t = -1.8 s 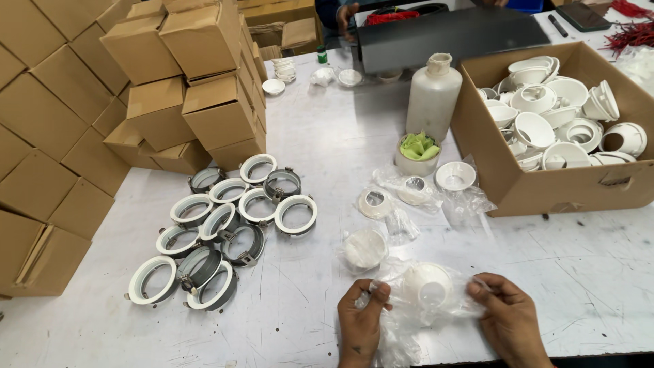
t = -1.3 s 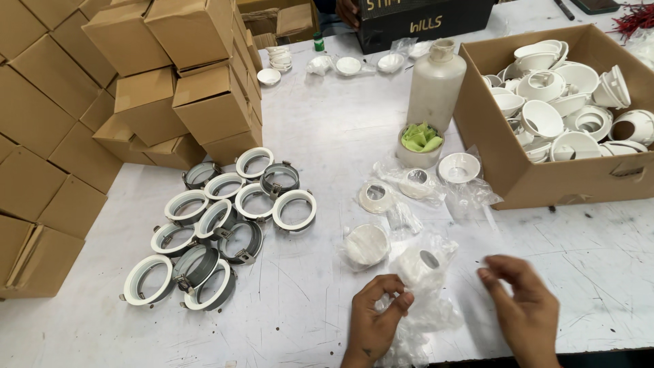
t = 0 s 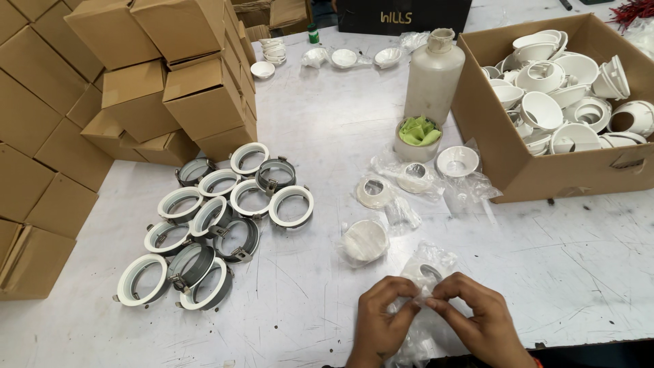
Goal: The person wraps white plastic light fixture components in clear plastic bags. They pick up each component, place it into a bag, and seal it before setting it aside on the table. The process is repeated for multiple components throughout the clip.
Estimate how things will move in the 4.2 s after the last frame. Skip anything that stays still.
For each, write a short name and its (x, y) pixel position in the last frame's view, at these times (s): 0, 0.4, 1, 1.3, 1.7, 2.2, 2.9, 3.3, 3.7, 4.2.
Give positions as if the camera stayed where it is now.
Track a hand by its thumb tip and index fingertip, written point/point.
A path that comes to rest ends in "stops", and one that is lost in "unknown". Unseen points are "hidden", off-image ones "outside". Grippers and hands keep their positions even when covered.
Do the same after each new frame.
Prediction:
white plastic reflector cup: (425, 276) (425, 280) (423, 271) (425, 274) (434, 278) (440, 273) (436, 272) (435, 266) (431, 265) (419, 258)
bunch of clear plastic bags: (419, 332) (418, 332) (425, 328) (427, 331) (432, 333) (430, 329) (434, 331) (433, 325) (431, 329) (421, 337)
left hand: (417, 302)/(416, 295) (406, 285)/(404, 283) (424, 302)/(425, 286) (426, 302)/(426, 297) (429, 299)/(425, 297) (419, 283)/(416, 284) (424, 297)/(418, 294) (428, 292)/(419, 286) (426, 286)/(423, 281) (425, 290)/(427, 283)
right hand: (431, 305)/(435, 300) (431, 315)/(434, 308) (445, 306)/(447, 300) (438, 314)/(441, 303) (443, 313)/(447, 310) (463, 313)/(461, 312) (471, 313)/(465, 311) (484, 304)/(479, 301) (484, 309)/(482, 298) (441, 328)/(434, 308)

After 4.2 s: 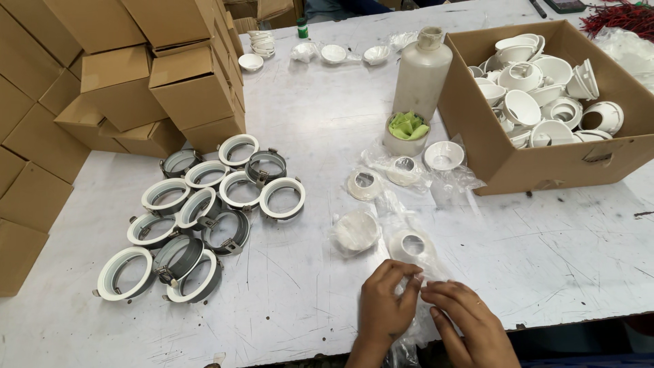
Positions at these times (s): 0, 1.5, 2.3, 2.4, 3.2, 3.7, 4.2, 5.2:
white plastic reflector cup: (412, 247) (412, 298) (459, 290) (477, 301) (592, 118) (579, 134) stops
white plastic reflector cup: (443, 156) (443, 156) (443, 156) (443, 156) (443, 156) (445, 158) (425, 254) (422, 251)
bunch of clear plastic bags: (415, 322) (408, 293) (408, 291) (406, 297) (422, 299) (423, 303) (414, 317) (420, 315)
left hand: (418, 276)/(420, 270) (377, 265)/(383, 270) (365, 263)/(371, 274) (355, 265)/(365, 273) (386, 289)/(395, 288) (415, 287)/(406, 290) (416, 270)/(414, 262) (428, 299)/(410, 265)
right hand: (433, 313)/(426, 294) (447, 320)/(438, 287) (495, 298)/(463, 296) (517, 292)/(486, 292) (581, 116)/(596, 97) (438, 201)/(444, 183) (453, 298)/(433, 277) (430, 288)/(421, 267)

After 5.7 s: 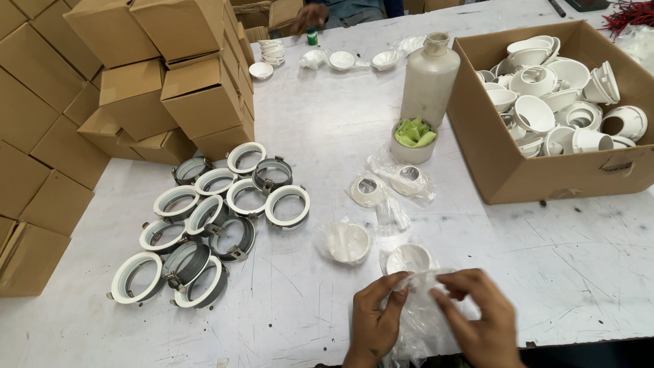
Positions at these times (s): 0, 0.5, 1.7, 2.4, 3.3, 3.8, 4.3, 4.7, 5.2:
white plastic reflector cup: (409, 263) (405, 268) (408, 269) (401, 268) (414, 280) (412, 308) (436, 295) (434, 294) (430, 298)
left hand: (404, 285)/(409, 274) (377, 276)/(402, 276) (387, 277)/(389, 278) (408, 287)/(401, 278) (425, 302)/(392, 260) (393, 281)/(403, 280) (403, 294)/(402, 279) (398, 286)/(398, 285) (402, 284)/(401, 287)
right hand: (436, 293)/(443, 277) (433, 291)/(437, 284) (426, 330)/(427, 325) (444, 318)/(446, 311) (470, 284)/(447, 286) (457, 339)/(426, 316) (504, 333)/(466, 321) (505, 325)/(451, 318) (499, 323)/(443, 318)

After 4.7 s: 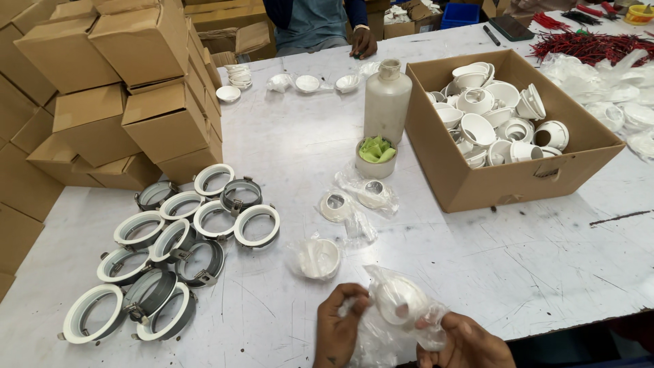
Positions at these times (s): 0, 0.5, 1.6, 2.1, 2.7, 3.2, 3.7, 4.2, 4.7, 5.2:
white plastic reflector cup: (401, 302) (398, 306) (435, 337) (429, 327) (448, 321) (437, 310) (472, 340) (452, 306) (570, 173) (529, 133)
bunch of clear plastic bags: (386, 339) (389, 340) (377, 324) (379, 325) (384, 325) (379, 324) (383, 333) (384, 321) (387, 317) (401, 320)
left hand: (368, 298)/(369, 298) (372, 296)/(372, 299) (334, 293)/(330, 285) (351, 298)/(347, 309) (351, 302)/(346, 311) (345, 297)/(337, 301) (343, 300)/(334, 305) (341, 303)/(330, 302) (346, 312)/(339, 304) (351, 320)/(361, 316)
right hand: (465, 325)/(418, 325) (460, 324)/(411, 325) (476, 333)/(471, 334) (444, 332)/(449, 331) (464, 304)/(460, 315) (460, 291)/(441, 301) (451, 317)/(465, 327) (452, 314)/(455, 291) (564, 164)/(571, 146) (424, 244)/(420, 242)

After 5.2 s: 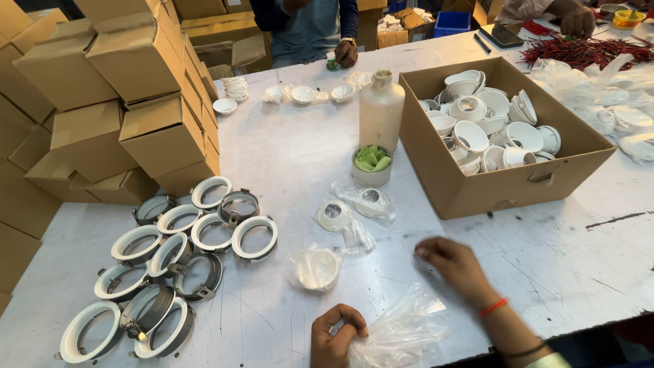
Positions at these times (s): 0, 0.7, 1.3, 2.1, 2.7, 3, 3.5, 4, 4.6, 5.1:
white plastic reflector cup: (371, 201) (371, 201) (371, 201) (375, 288) (393, 303) (395, 301) (385, 299) (386, 308) hidden hidden
bunch of clear plastic bags: (401, 329) (396, 326) (396, 329) (377, 337) (381, 345) (382, 347) (386, 340) (380, 352) (385, 347) (382, 355)
left hand: (351, 330)/(360, 326) (367, 317)/(366, 319) (372, 319)/(370, 321) (368, 310)/(355, 305) (370, 316)/(363, 305) (368, 309)/(365, 303) (365, 310)/(367, 308) (370, 322)/(370, 320) (372, 322)/(372, 325) (371, 316)/(373, 316)
right hand: (421, 251)/(417, 249) (418, 264)/(418, 260) (409, 241)/(410, 233) (409, 313)/(407, 304) (422, 330)/(427, 323) (422, 328)/(427, 319) (420, 303)/(415, 289) (382, 299)/(375, 294) (393, 290)/(385, 295) (380, 311)/(377, 308)

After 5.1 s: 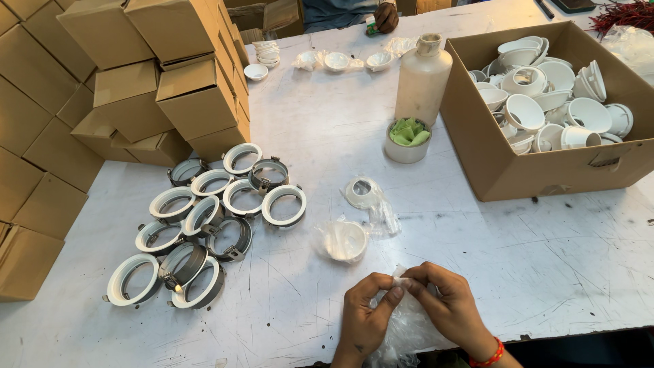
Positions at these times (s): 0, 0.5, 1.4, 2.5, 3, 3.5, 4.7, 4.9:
white plastic reflector cup: hidden hidden (426, 273) (409, 280) (424, 296) (481, 290) (542, 263) (527, 269)
bunch of clear plastic bags: (409, 327) (416, 319) (422, 317) (409, 339) (416, 328) (409, 300) (434, 292) (428, 295)
left hand: (401, 289)/(402, 289) (407, 293)/(405, 294) (400, 289)/(401, 296) (409, 306)/(401, 316) (405, 298)/(399, 281) (363, 275)/(371, 290) (389, 293)/(379, 303) (386, 290)/(377, 290)
right hand: (409, 285)/(405, 281) (435, 257)/(425, 257) (455, 280)/(446, 277) (413, 327)/(419, 309) (488, 303)/(456, 310) (559, 295)/(510, 294) (544, 255)/(535, 247) (523, 271)/(529, 258)

